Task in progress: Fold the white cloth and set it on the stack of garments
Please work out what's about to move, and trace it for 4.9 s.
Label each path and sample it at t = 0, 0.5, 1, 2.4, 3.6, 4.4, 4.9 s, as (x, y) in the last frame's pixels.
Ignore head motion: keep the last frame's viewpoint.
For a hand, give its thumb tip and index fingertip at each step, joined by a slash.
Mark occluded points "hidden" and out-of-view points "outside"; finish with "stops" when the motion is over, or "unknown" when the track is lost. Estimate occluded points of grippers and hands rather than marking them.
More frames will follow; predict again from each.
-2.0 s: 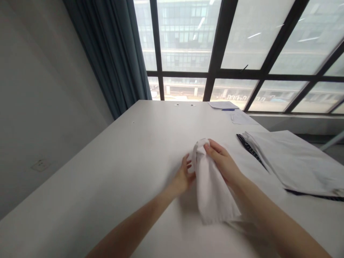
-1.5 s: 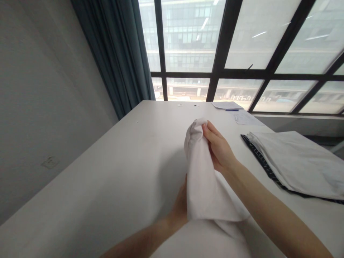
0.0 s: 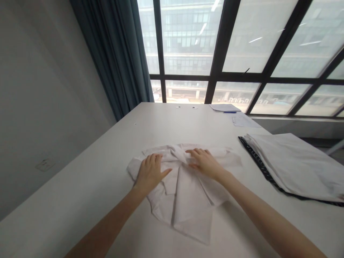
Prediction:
white shirt: (183, 186) (185, 182) (184, 166) (166, 182) (148, 170) stops
white shirt: (296, 163) (296, 163) (296, 163) (296, 163) (296, 163) (229, 170) (212, 164)
left hand: (169, 167)/(162, 157) (150, 170)/(154, 166) (134, 140)/(137, 139) (135, 143)/(145, 138) (165, 174)/(164, 161) (217, 176)/(208, 155) (218, 206)/(218, 187)
right hand: (190, 162)/(186, 154) (204, 127)/(204, 131) (221, 134)/(222, 134) (205, 172)/(201, 172) (265, 154)/(271, 158) (232, 135)/(232, 139) (228, 118)/(210, 114)

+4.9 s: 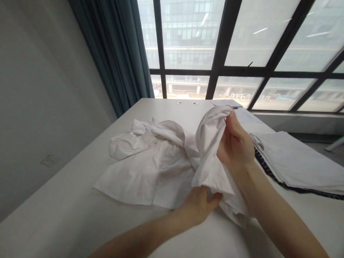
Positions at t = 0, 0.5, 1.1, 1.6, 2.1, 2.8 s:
white shirt: (214, 158) (208, 157) (192, 168) (192, 158) (181, 147) (175, 153)
left hand: (218, 198)/(218, 180) (156, 129)/(158, 134) (166, 135)/(166, 140) (160, 155)/(159, 150) (118, 117)/(119, 114) (163, 173)/(168, 172)
right hand: (230, 112)/(212, 108) (257, 103)/(252, 102) (172, 165)/(169, 162) (209, 124)/(210, 123) (237, 128)/(241, 132) (190, 144)/(188, 145)

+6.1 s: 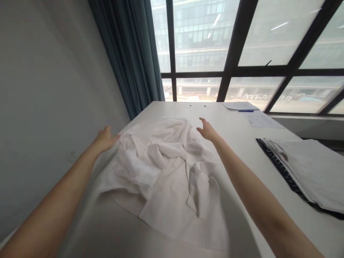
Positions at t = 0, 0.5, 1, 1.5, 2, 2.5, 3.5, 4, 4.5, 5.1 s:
white shirt: (172, 211) (164, 200) (137, 181) (143, 178) (119, 174) (124, 177) hidden hidden hidden hidden
white shirt: (159, 154) (156, 153) (138, 142) (143, 140) (141, 144) (136, 141) stops
white shirt: (309, 171) (309, 171) (309, 171) (309, 171) (329, 170) (256, 170) (201, 198) (194, 197) (201, 187) (199, 188)
left hand: (122, 132)/(112, 127) (144, 156)/(139, 149) (150, 152)/(137, 141) (145, 137)/(145, 137) (161, 169)/(162, 159) (207, 170)/(209, 162) (161, 146)/(160, 146) (158, 151)/(163, 138) (162, 142)/(166, 141) (168, 172)/(173, 164)
right hand: (196, 128)/(198, 119) (178, 160)/(175, 157) (158, 157)/(152, 148) (235, 171)/(227, 162) (307, 174)/(306, 177) (241, 150)/(238, 157) (251, 146)/(250, 146) (200, 173)/(196, 177) (231, 147)/(231, 146) (210, 167)/(207, 167)

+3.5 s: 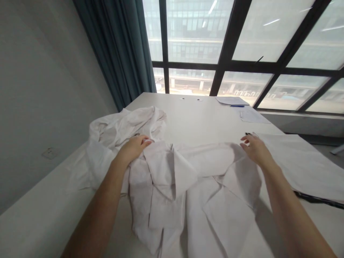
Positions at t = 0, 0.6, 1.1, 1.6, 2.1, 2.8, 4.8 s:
white shirt: (193, 193) (186, 193) (194, 183) (192, 183) (186, 168) (175, 177) (181, 161)
left hand: (151, 140)/(150, 140) (149, 146)/(154, 131) (153, 137)/(157, 135) (159, 167)/(164, 159) (130, 130)/(132, 120) (146, 123)/(140, 110) (165, 167)/(162, 155)
right hand: (242, 140)/(241, 140) (193, 168)/(188, 171) (224, 141)/(223, 140) (203, 161)/(199, 161) (251, 162)/(252, 163) (167, 153)/(167, 140) (250, 113)/(257, 112)

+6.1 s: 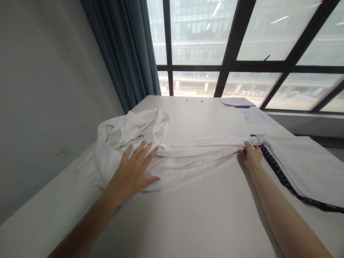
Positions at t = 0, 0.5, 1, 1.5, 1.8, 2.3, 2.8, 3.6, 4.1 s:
white shirt: (177, 161) (148, 147) (132, 144) (117, 140) stops
white shirt: (306, 168) (306, 168) (306, 168) (306, 168) (320, 169) (263, 145) (198, 187) (194, 170) (196, 175)
left hand: (157, 172)/(158, 154) (112, 142)/(124, 126) unknown
right hand: (245, 142)/(249, 144) (230, 114)/(236, 112) (205, 136)/(202, 131) (290, 161)/(290, 166) (269, 147)/(269, 148) (265, 129)/(266, 131) (214, 142)/(211, 150) (227, 146)/(225, 144) (211, 153)/(199, 148)

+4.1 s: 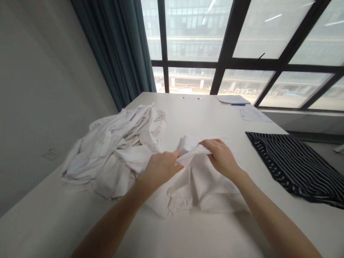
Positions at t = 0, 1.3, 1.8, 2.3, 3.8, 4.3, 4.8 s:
white shirt: (196, 178) (199, 179) (197, 176) (203, 171) (170, 153) (162, 155) (157, 147)
left hand: (180, 164)/(176, 160) (178, 153)/(179, 137) (171, 135)/(174, 126) (145, 131)/(146, 125) (89, 134)/(86, 124) (96, 135)/(91, 132) (83, 111)/(82, 105)
right hand: (210, 152)/(197, 147) (183, 168)/(183, 150) (190, 156)/(188, 156) (230, 133)/(231, 137) unknown

